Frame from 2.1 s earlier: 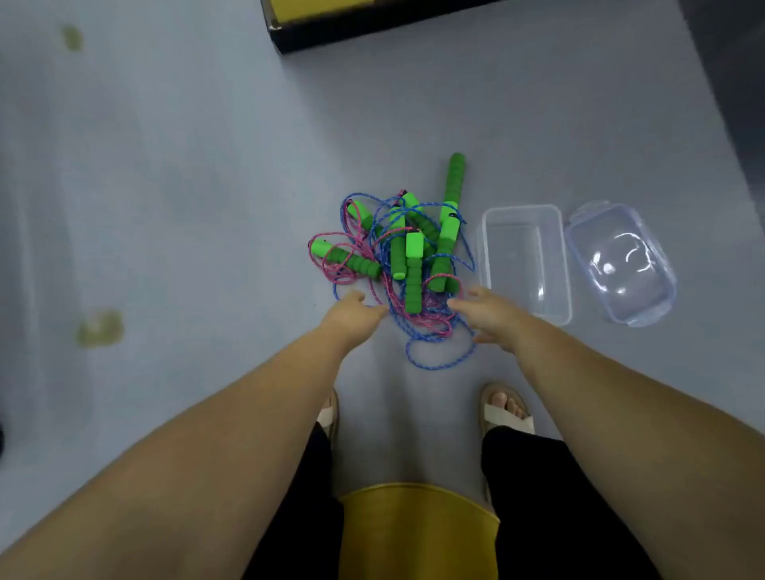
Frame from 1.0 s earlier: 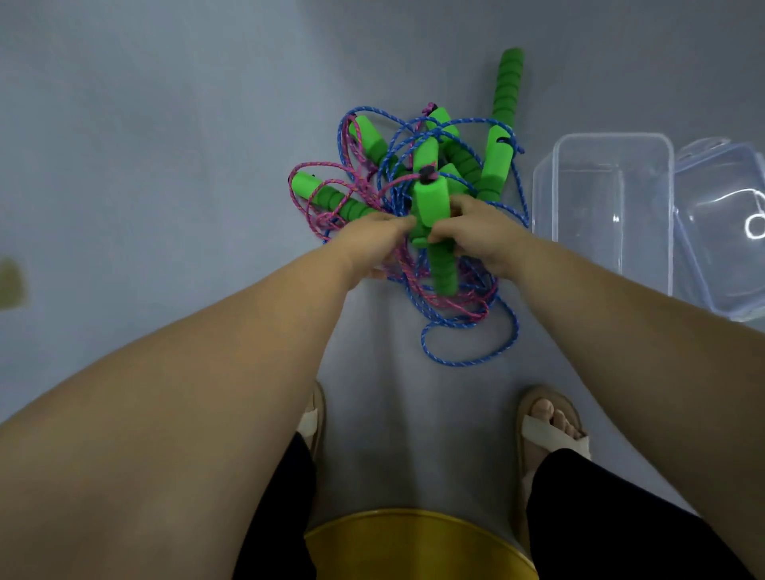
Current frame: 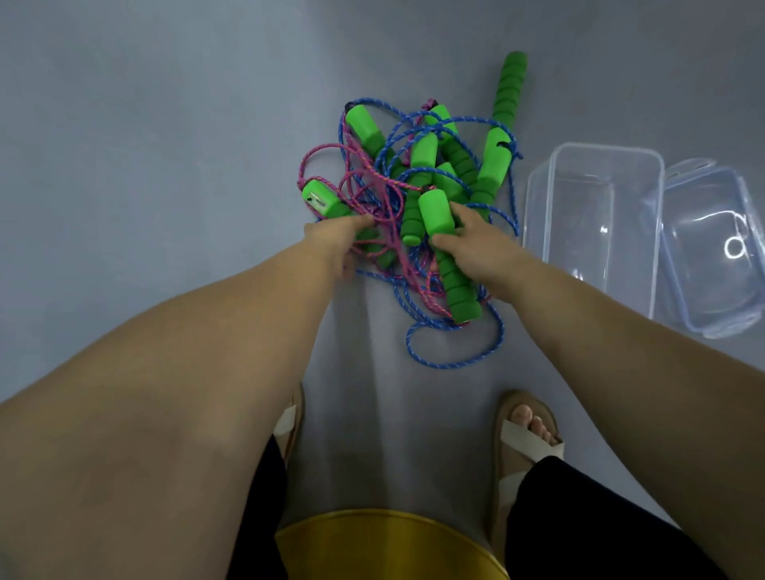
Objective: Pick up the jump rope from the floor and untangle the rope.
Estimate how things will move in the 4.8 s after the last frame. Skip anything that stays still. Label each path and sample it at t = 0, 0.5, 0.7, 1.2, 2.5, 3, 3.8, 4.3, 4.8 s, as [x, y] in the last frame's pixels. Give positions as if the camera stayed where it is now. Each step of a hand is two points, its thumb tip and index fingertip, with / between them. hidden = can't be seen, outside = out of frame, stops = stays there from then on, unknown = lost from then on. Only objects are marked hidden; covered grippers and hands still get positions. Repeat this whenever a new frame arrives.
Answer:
pink jump rope with green handles: [388, 225] [395, 207] [393, 209] hidden hidden hidden hidden hidden hidden
left hand: [376, 216]/[357, 225] [306, 189]/[319, 178] [303, 188]/[318, 168] unknown
right hand: [431, 239]/[445, 202] [458, 222]/[462, 208] [453, 208]/[474, 180] outside unknown

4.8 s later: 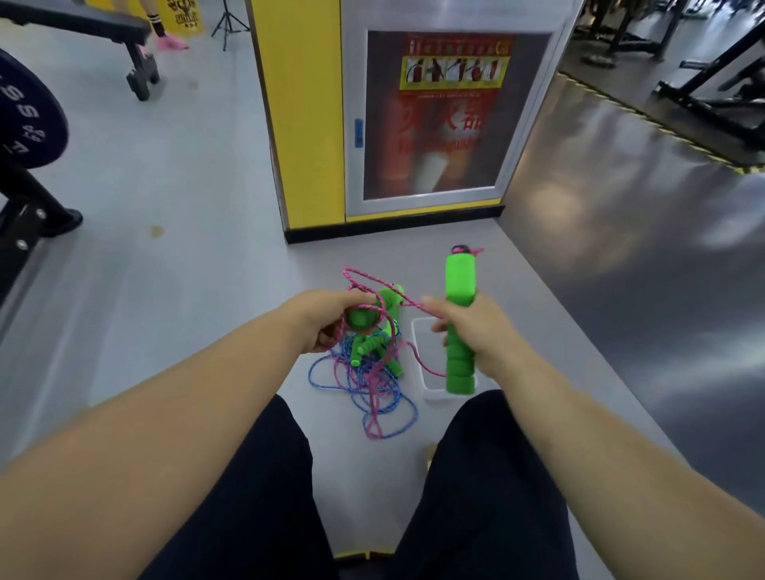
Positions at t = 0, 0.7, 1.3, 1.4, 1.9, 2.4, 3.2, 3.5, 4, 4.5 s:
pink jump rope with green handles: [400, 321] [392, 301] [390, 318] [390, 314] [406, 302] [404, 306] [430, 323] [436, 312] [392, 318] [386, 333]
left hand: [379, 297]/[358, 310] [372, 291]/[355, 302] [377, 267]/[360, 263] [395, 278]/[386, 275] [345, 230]/[324, 228] [333, 281]/[328, 232] [412, 298]/[394, 270] [438, 309]/[444, 298] [394, 307]/[401, 302] [407, 312]/[419, 292]
right hand: [419, 303]/[435, 304] [409, 313]/[421, 307] [383, 289]/[394, 283] [385, 285]/[391, 282] [449, 325]/[458, 310] [522, 303]/[524, 308] [530, 193]/[475, 220] [515, 190]/[456, 227] [421, 325]/[396, 315] [409, 316]/[430, 287]

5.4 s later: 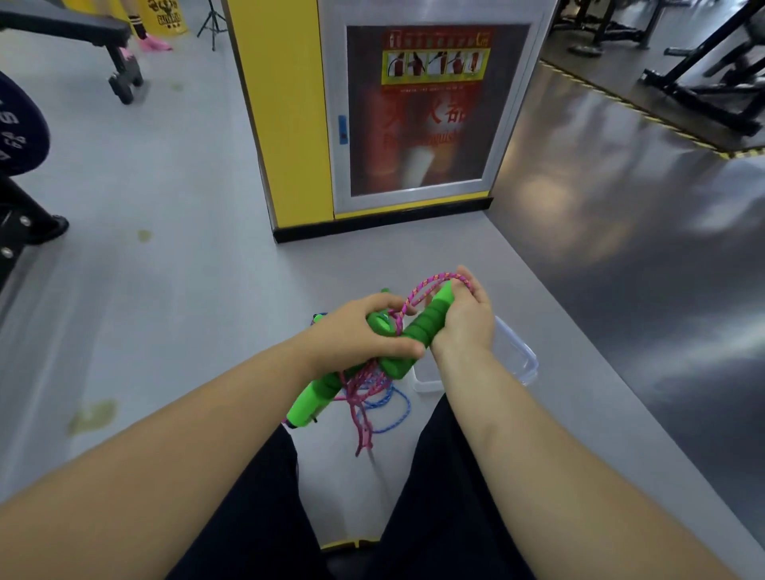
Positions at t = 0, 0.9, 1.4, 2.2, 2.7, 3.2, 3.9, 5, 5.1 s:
pink jump rope with green handles: [382, 347] [340, 295] [349, 348] [369, 367] [365, 321] [356, 388] [379, 342] [375, 322] [371, 319]
left hand: [429, 347]/[418, 312] [256, 259]/[248, 252] [330, 228]/[358, 204] [337, 322]/[346, 315] [369, 375]/[354, 347] [343, 310]/[343, 314] [367, 347]/[370, 331] [361, 316]/[368, 284] [361, 323]/[363, 291]
right hand: [452, 280]/[450, 266] [488, 283]/[496, 278] [424, 334]/[414, 287] [403, 238]/[392, 248] [444, 151]/[411, 171] [399, 358]/[391, 347] [403, 284]/[405, 291] [423, 229]/[431, 204] [431, 204]/[447, 173]

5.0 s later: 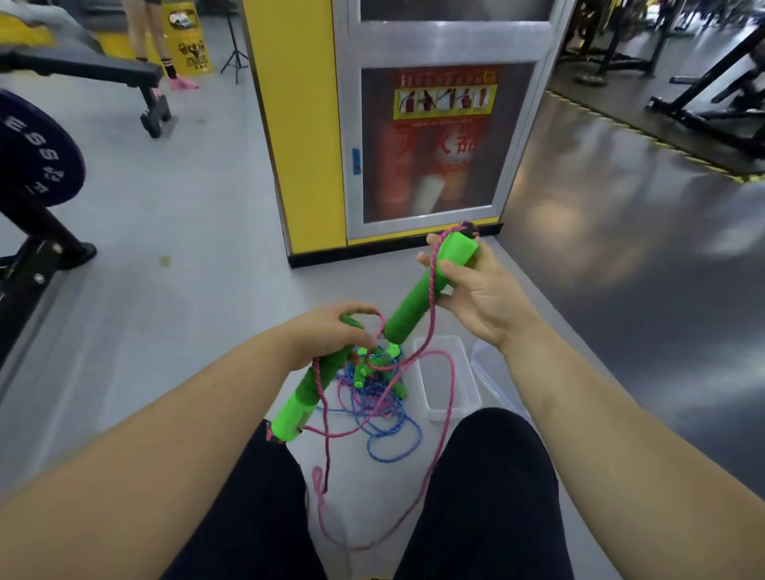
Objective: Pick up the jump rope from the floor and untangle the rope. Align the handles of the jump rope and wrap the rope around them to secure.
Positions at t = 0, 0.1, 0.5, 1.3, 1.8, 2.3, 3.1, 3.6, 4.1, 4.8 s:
pink jump rope with green handles: [388, 353] [384, 351] [380, 366] [413, 370] [382, 460] [401, 298] [413, 368] [382, 370] [378, 386] [369, 401]
left hand: [374, 346]/[381, 315] [374, 353]/[376, 321] [314, 262]/[313, 277] [424, 355]/[411, 337] [304, 307]/[306, 316] [380, 285]/[391, 280] [418, 338]/[423, 368] [390, 347]/[407, 361] [391, 362]/[402, 355] [388, 409]/[399, 407]
right hand: [434, 263]/[442, 240] [442, 242]/[457, 212] [453, 329]/[444, 298] [414, 308]/[395, 338] [469, 342]/[468, 369] [433, 287]/[425, 305] [390, 343]/[412, 322] [408, 330]/[393, 323] [411, 340]/[396, 345] [394, 335]/[385, 318]

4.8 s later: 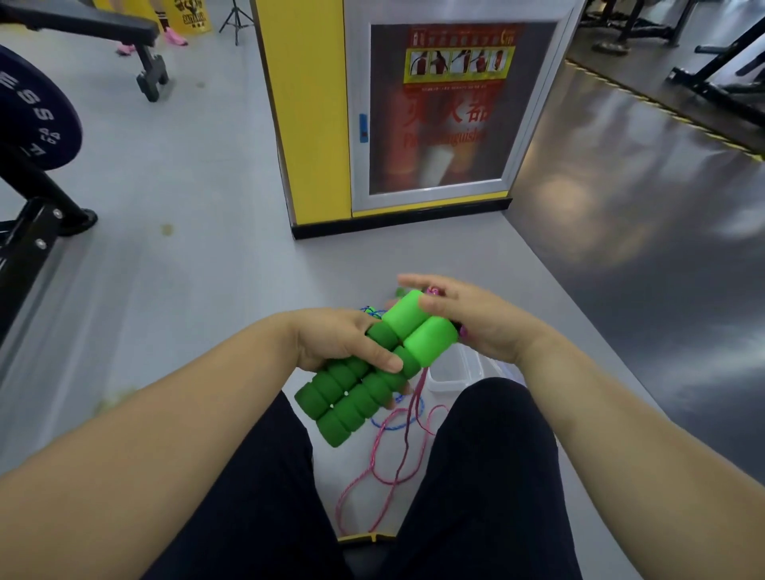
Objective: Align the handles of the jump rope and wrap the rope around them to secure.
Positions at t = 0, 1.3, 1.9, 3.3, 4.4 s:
pink jump rope with green handles: [380, 365] [350, 319] [350, 294] [371, 303] [404, 258]
left hand: [398, 373]/[410, 372] [373, 326]/[379, 325] [348, 310]/[339, 309] [344, 292]/[331, 282] [410, 302]/[414, 263]
right hand: [407, 300]/[397, 284] [399, 334]/[409, 339] [355, 327]/[366, 333] [351, 261]/[347, 253] [418, 238]/[407, 274]

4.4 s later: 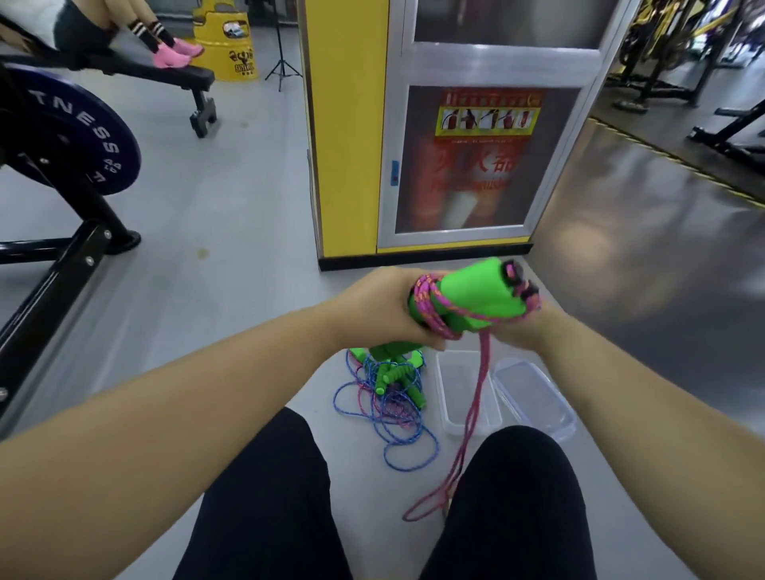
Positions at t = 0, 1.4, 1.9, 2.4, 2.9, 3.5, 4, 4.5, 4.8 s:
pink jump rope with green handles: [442, 305] [427, 261] [411, 252] [457, 360] [452, 290] [373, 286] [462, 358] [442, 307] [384, 298]
left hand: [448, 348]/[453, 311] [440, 306]/[443, 268] [378, 281]/[367, 278] [407, 330]/[437, 316] [422, 330]/[440, 294] [336, 305]/[340, 292] [411, 343]/[459, 306] [417, 342]/[439, 292] [356, 313]/[371, 277]
right hand: [453, 286]/[442, 320] [435, 273]/[429, 290] [428, 322]/[415, 344] [454, 276]/[456, 285] [452, 347]/[438, 345] [431, 350]/[444, 387] [457, 310]/[455, 324] [455, 370]/[445, 393] [444, 358]/[451, 377]

